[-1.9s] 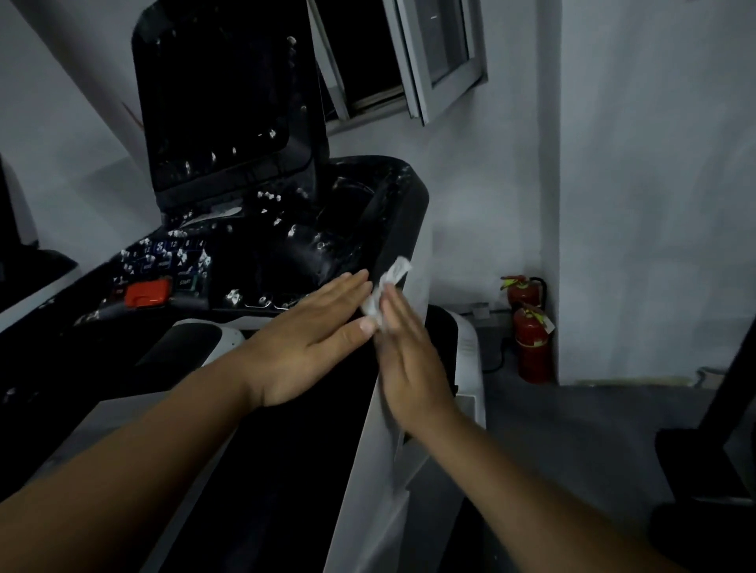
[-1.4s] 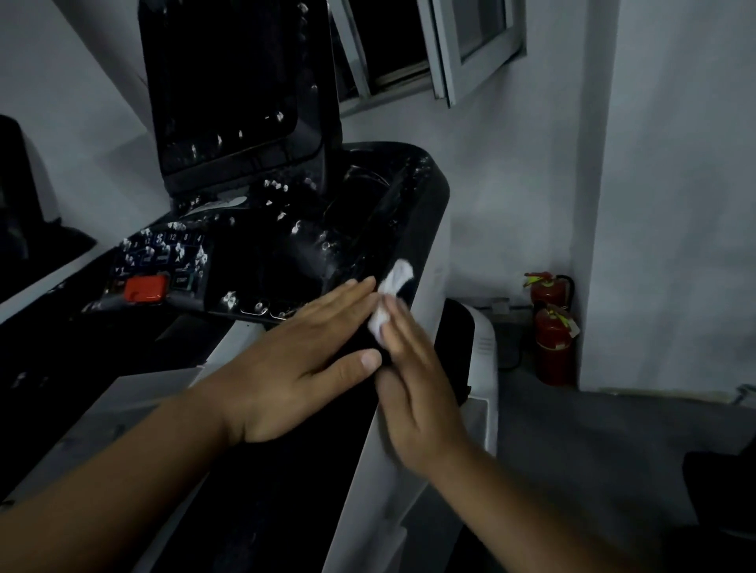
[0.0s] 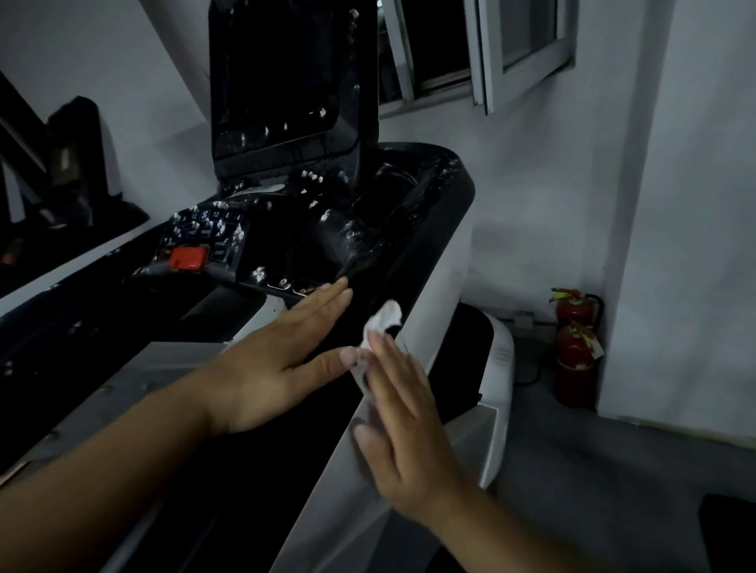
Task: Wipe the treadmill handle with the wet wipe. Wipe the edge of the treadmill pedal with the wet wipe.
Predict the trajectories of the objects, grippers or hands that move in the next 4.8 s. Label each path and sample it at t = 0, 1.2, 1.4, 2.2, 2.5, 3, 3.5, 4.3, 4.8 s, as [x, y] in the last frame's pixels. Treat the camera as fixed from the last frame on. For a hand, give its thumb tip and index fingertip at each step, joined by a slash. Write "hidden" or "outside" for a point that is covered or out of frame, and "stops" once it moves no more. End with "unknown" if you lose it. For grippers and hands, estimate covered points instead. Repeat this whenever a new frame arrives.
white wet wipe: [377, 336] outside outside hidden hidden hidden hidden hidden hidden
right hand: [360, 404]/[363, 344] outside outside unknown

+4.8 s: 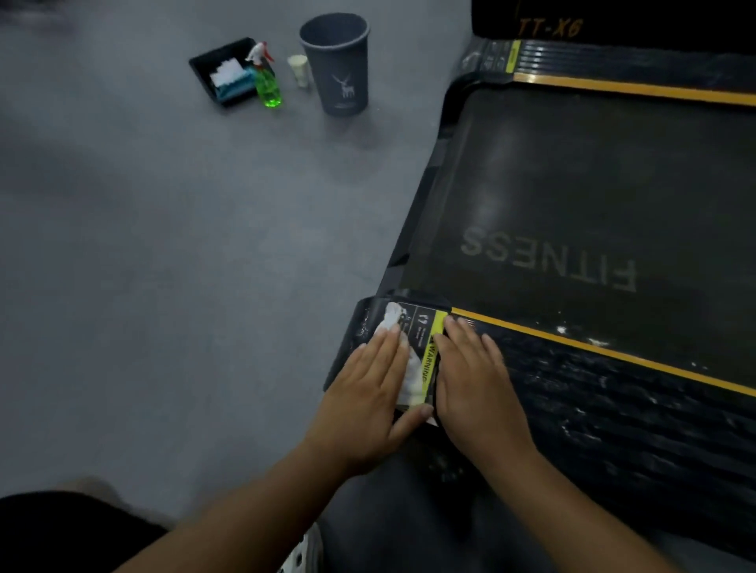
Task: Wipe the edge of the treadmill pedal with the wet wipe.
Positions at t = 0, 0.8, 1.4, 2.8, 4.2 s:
white wet wipe: [397, 345] [382, 320] [376, 328] [456, 367] [470, 371]
left hand: [428, 403]/[402, 340] [393, 335]/[385, 299] [390, 346]/[385, 307] [453, 406]/[460, 343] [427, 366]/[423, 321]
right hand: [446, 369]/[440, 336] [442, 364]/[433, 341] [438, 363]/[432, 339] [485, 360]/[478, 335] [474, 361]/[519, 327]

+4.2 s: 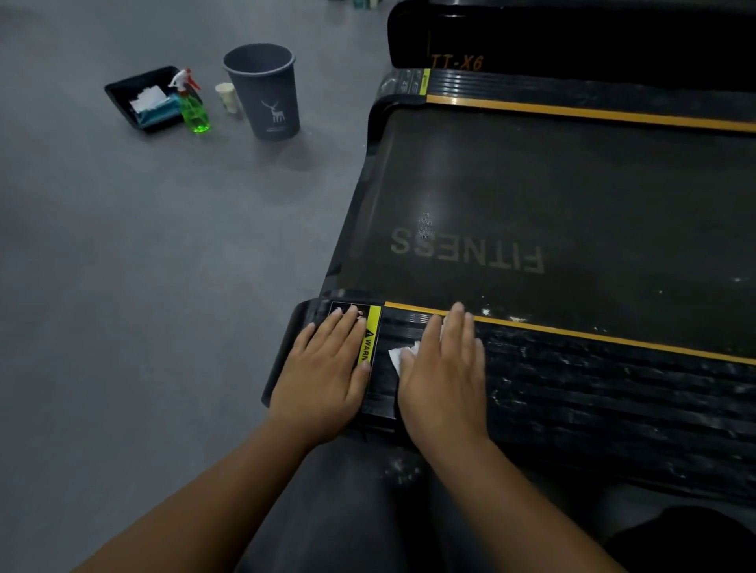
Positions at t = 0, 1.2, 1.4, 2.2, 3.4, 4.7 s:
white wet wipe: [405, 357] [465, 364] [455, 353] [453, 373] [436, 363] [449, 371]
left hand: [364, 358]/[358, 317] [363, 361]/[360, 318] [362, 361]/[359, 319] [363, 361]/[360, 320] [386, 357]/[392, 320] [392, 360]/[409, 329]
right hand: [407, 347]/[445, 310] [427, 386]/[419, 345] [409, 385]/[435, 343] [373, 430]/[418, 363] [382, 401]/[400, 350] [392, 372]/[431, 348]

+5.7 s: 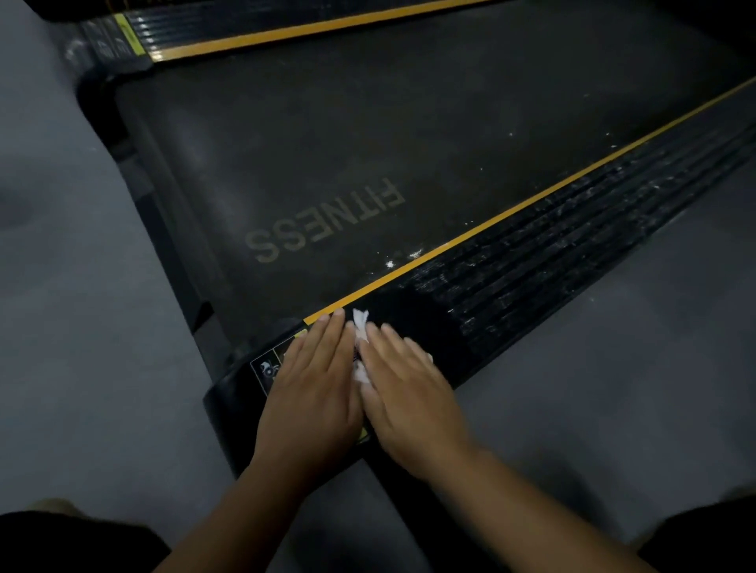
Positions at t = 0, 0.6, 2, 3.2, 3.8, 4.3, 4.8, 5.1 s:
white wet wipe: [369, 346] [394, 291] [451, 337] [451, 278] [439, 291] [451, 273] [449, 334] [450, 346]
left hand: [354, 371]/[347, 327] [352, 371]/[345, 328] [357, 368]/[346, 327] [387, 343]/[380, 304] stops
right hand: [365, 380]/[365, 337] [373, 317]/[390, 272] [411, 374]/[430, 337] [428, 306]/[435, 262] [410, 323]/[407, 277] [410, 292]/[417, 256] [420, 389]/[420, 332] [427, 400]/[426, 345]

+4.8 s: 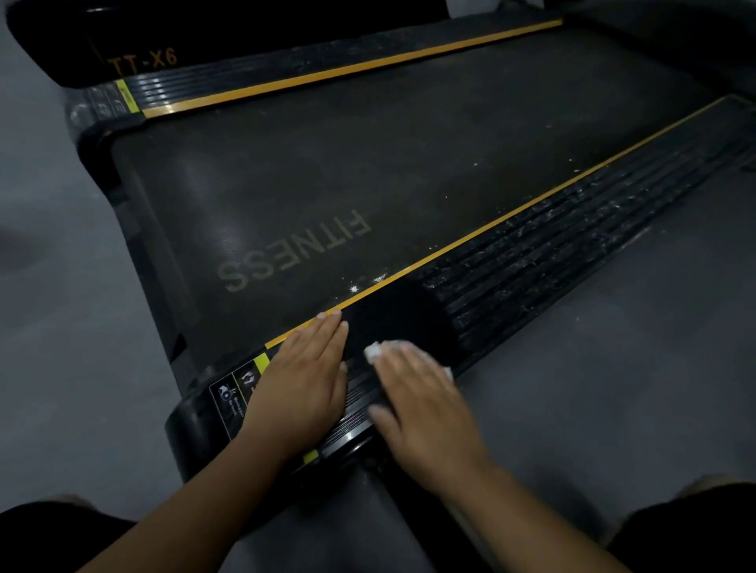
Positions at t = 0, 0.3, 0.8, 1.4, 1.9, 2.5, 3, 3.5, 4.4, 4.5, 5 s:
white wet wipe: [402, 353] [404, 365] [417, 309] [424, 309] [434, 329] [414, 330] [417, 330] [466, 332] [435, 350] [461, 322] [443, 305]
left hand: [343, 364]/[339, 328] [346, 365]/[340, 327] [365, 358]/[358, 314] [364, 357]/[358, 314] [363, 358]/[357, 319] [365, 356]/[359, 313] [363, 357]/[357, 316] [364, 355]/[358, 312] [398, 345]/[386, 306] stops
right hand: [372, 408]/[375, 353] [380, 419]/[382, 365] [434, 339]/[407, 297] [412, 347]/[413, 337] [407, 386]/[417, 341] [412, 334]/[421, 340] [388, 371]/[403, 325] [424, 373]/[445, 326] [414, 388]/[430, 346] [440, 348]/[456, 315] [416, 332]/[430, 297]

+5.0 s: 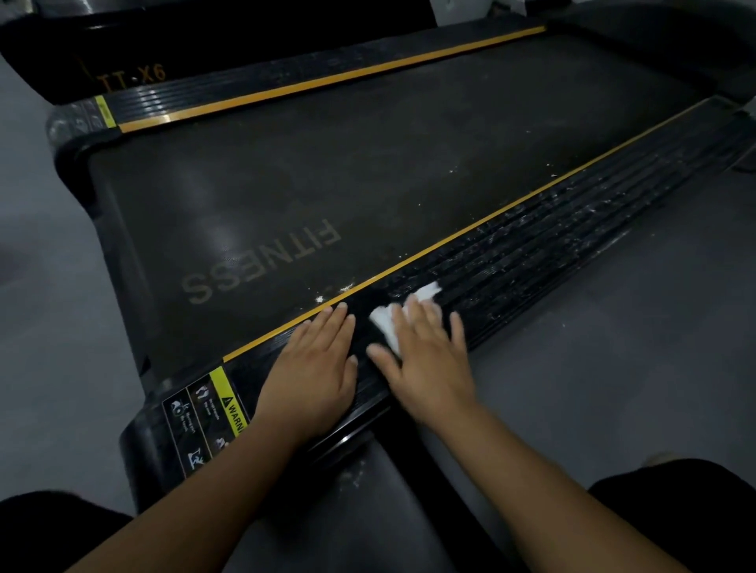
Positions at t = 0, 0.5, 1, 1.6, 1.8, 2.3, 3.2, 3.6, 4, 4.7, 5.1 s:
white wet wipe: [403, 315] [402, 327] [395, 293] [424, 280] [403, 297] [408, 268] [415, 292] [429, 315] [448, 314] [438, 310] [456, 312]
left hand: [355, 356]/[351, 313] [355, 354]/[350, 313] [353, 354]/[352, 311] [355, 352]/[352, 309] [354, 353]/[351, 313] [352, 346]/[346, 304] [352, 346]/[345, 301] [353, 348]/[345, 303] [372, 363]/[370, 314] stops
right hand: [371, 344]/[394, 307] [392, 357]/[399, 322] [383, 325]/[380, 311] [392, 311]/[406, 282] [384, 339]/[388, 301] [374, 297]/[383, 269] [389, 329]/[392, 294] [393, 361]/[403, 316] [407, 358]/[422, 322] [439, 347]/[421, 311] [391, 325]/[432, 297]

